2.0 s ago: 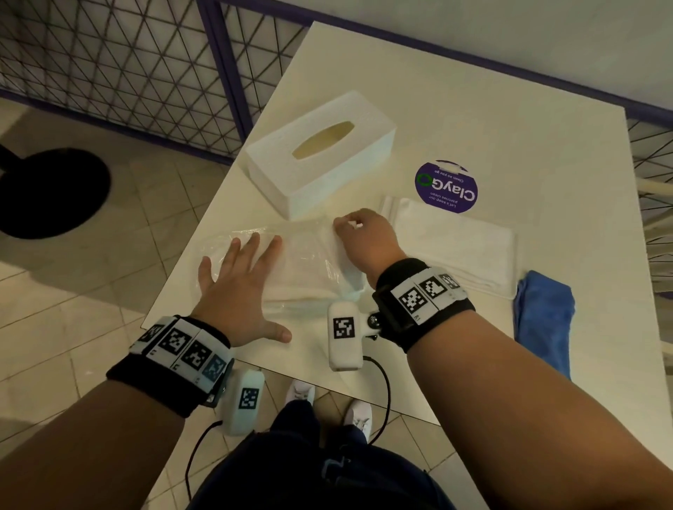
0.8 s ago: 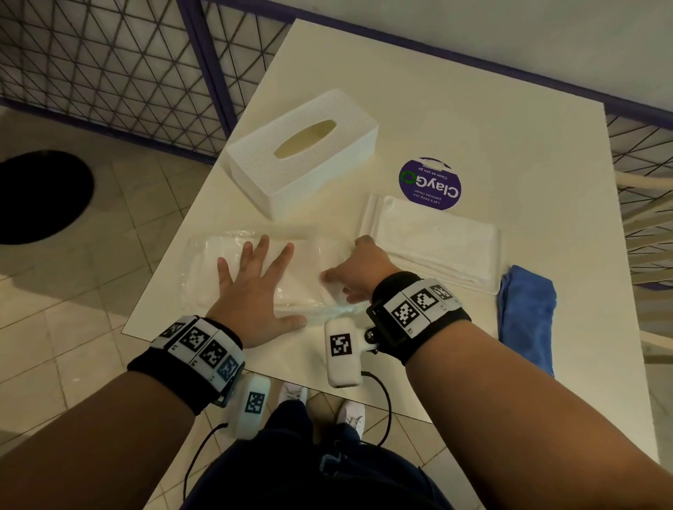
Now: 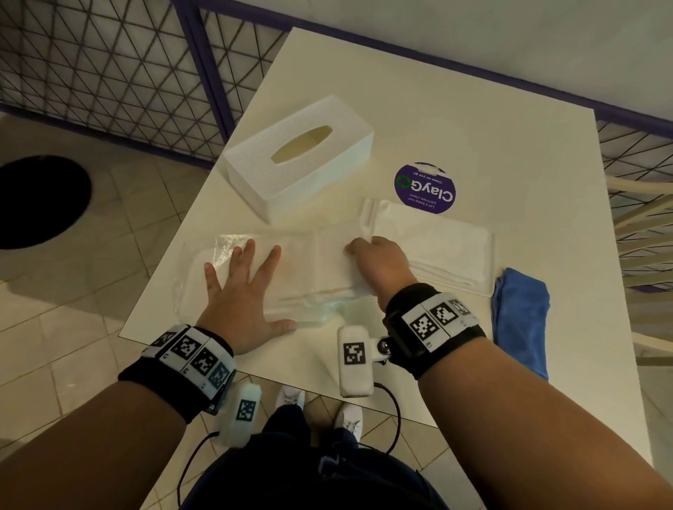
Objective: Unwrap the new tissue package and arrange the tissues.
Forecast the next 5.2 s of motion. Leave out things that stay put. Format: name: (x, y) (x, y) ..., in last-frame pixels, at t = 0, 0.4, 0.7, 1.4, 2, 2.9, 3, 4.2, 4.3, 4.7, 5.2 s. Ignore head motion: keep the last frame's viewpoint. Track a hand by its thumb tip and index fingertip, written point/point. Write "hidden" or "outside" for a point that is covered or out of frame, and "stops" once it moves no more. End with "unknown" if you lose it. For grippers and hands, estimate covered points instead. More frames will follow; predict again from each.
clear plastic tissue wrapper: (258, 278) (259, 280) (262, 281) (249, 267) (249, 267) (249, 267) (249, 267) (240, 283) stops
stack of white tissues: (310, 264) (338, 269) (398, 267) (454, 283) (447, 278) (430, 235) stops
stack of white tissues: hidden hidden (268, 279) (268, 279) (268, 279) (268, 279) (268, 279) (268, 279) (268, 279) (254, 289) (273, 289)
left hand: (299, 321)/(275, 243) (304, 328)/(286, 245) (305, 338)/(288, 259) (403, 293)/(405, 264) (401, 266)/(389, 240) (377, 224)/(387, 222) (373, 224)/(383, 216) (298, 354)/(291, 251) (299, 352)/(290, 252) (305, 350)/(290, 251) (311, 348)/(287, 244)
right hand: (350, 241)/(351, 253) (364, 269)/(374, 280) (441, 267)/(442, 248) (496, 315)/(512, 292) (491, 299)/(510, 276) (470, 248)/(460, 242) (471, 248)/(466, 234) (297, 285)/(315, 262) (293, 291)/(315, 271) (283, 296)/(306, 285) (294, 286)/(298, 283)

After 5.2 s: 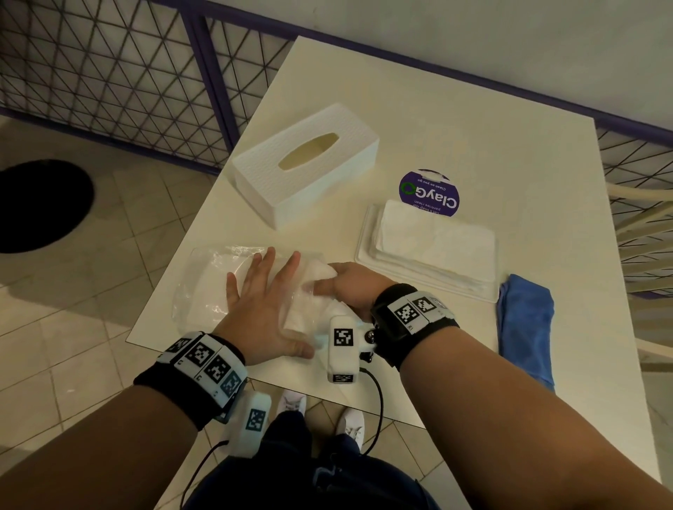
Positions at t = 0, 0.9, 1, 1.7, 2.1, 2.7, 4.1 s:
clear plastic tissue wrapper: (248, 291) (276, 284) (271, 285) (256, 259) stops
stack of white tissues: (282, 294) (330, 289) (342, 289) (467, 297) (477, 314) (435, 322) (423, 323)
left hand: (319, 354)/(295, 250) (307, 347)/(296, 256) (303, 347)/(291, 255) (406, 297)/(382, 224) (405, 303)/(402, 252) (390, 286)/(381, 268) (395, 297)/(369, 266)
right hand: (302, 292)/(305, 288) (367, 275)/(371, 266) (382, 274)/(384, 264) (493, 299)/(494, 264) (517, 327)/(518, 293) (482, 306)/(492, 312) (437, 343)/(475, 306)

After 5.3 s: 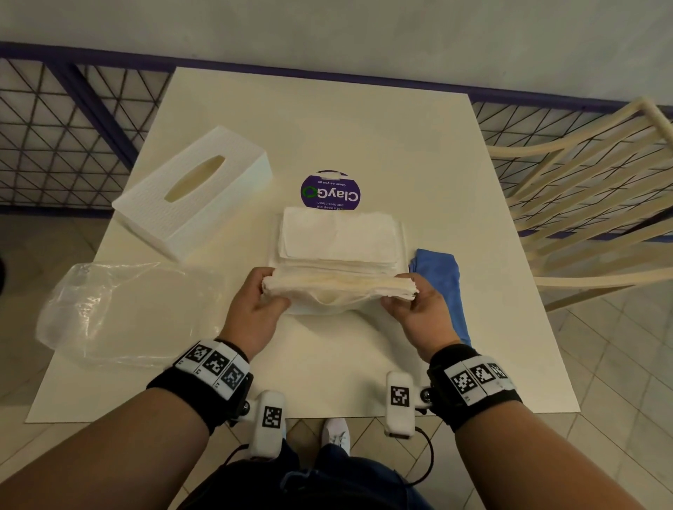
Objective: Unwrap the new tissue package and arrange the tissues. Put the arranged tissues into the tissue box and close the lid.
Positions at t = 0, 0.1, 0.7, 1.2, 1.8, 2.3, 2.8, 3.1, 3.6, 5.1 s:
white tissue box cover: (193, 190) (193, 190) (193, 190) (193, 190) (193, 190) (193, 190) (193, 181) (182, 184) (322, 184) (341, 231)
stack of white tissues: (339, 291) (340, 301) (340, 299) (341, 220) (339, 222) (339, 229) stops
left hand: (289, 301)/(283, 274) (298, 318)/(280, 266) (310, 320)/(282, 268) (296, 216)/(282, 207) (312, 232)/(310, 203) (309, 248)/(308, 220) (215, 218)/(195, 188) (200, 223)/(175, 199) (317, 219)/(317, 177) (281, 242)/(269, 215)
right hand: (381, 299)/(388, 287) (378, 307)/(385, 294) (374, 308)/(381, 286) (390, 221)/(405, 206) (365, 231)/(368, 209) (364, 242)/(372, 219) (415, 239)/(419, 215) (434, 270)/(428, 261) (438, 219)/(438, 208) (408, 244)/(412, 217)

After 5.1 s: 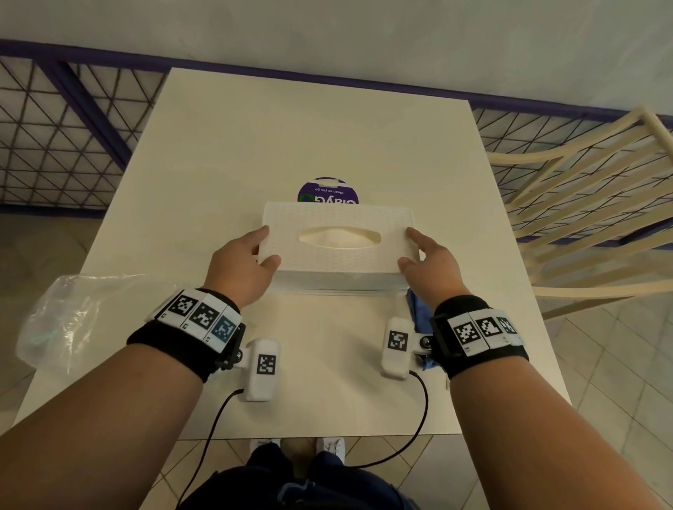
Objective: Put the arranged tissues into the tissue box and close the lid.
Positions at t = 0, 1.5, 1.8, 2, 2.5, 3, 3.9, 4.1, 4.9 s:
clear plastic tissue wrapper: (95, 319) (160, 340) (144, 348) (89, 290) (217, 248) (294, 277) (315, 284) (314, 286) hidden
left hand: (276, 254)/(265, 225) (132, 306)/(146, 256) (111, 310)/(119, 309) (102, 270)/(83, 267) (210, 234)/(232, 239) (260, 254)/(270, 243) (309, 294)/(298, 257) (309, 299)/(300, 252) unknown
right hand: (407, 258)/(411, 229) (280, 298)/(276, 298) (217, 376)/(235, 380) (188, 347)/(228, 322) (325, 239)/(311, 227) (362, 251)/(350, 247) (346, 279)/(347, 256) (337, 302)/(345, 252) unknown

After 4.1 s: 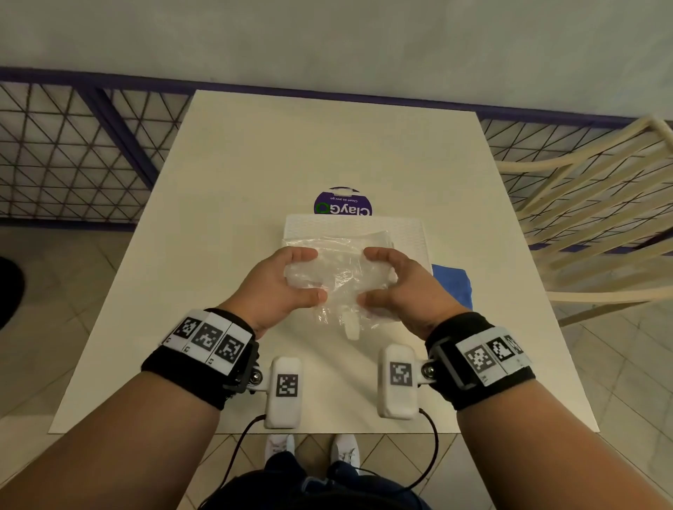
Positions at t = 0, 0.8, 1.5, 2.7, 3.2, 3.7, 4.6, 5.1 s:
white tissue box cover: (355, 236) (355, 236) (355, 236) (355, 236) (351, 251) (354, 254) (344, 255) (342, 252)
clear plastic tissue wrapper: (340, 278) hidden hidden (444, 207) stops

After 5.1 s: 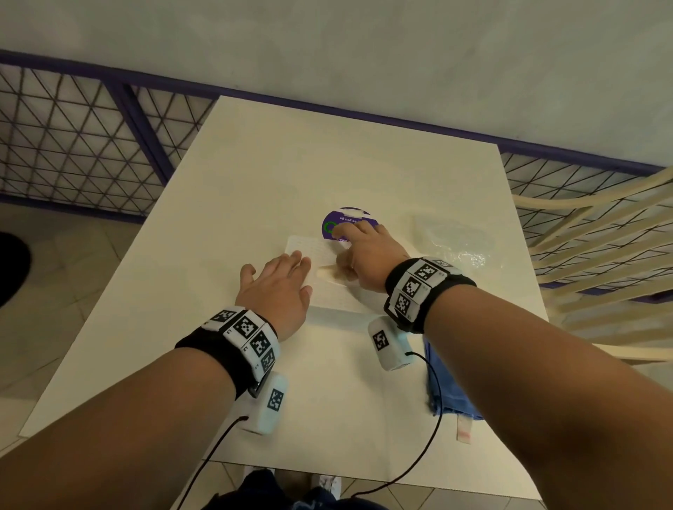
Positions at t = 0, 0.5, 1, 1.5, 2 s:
white tissue box cover: (345, 280) (346, 282) (352, 281) (351, 247) (352, 244)
left hand: (305, 281)/(307, 254) (305, 282)/(308, 255) (299, 296)/(299, 270) (293, 281)/(299, 244) (292, 286)/(301, 242)
right hand: (350, 272)/(345, 275) (380, 242)/(371, 245) (412, 290)/(411, 269) (405, 268)/(402, 261) (401, 269)/(405, 253)

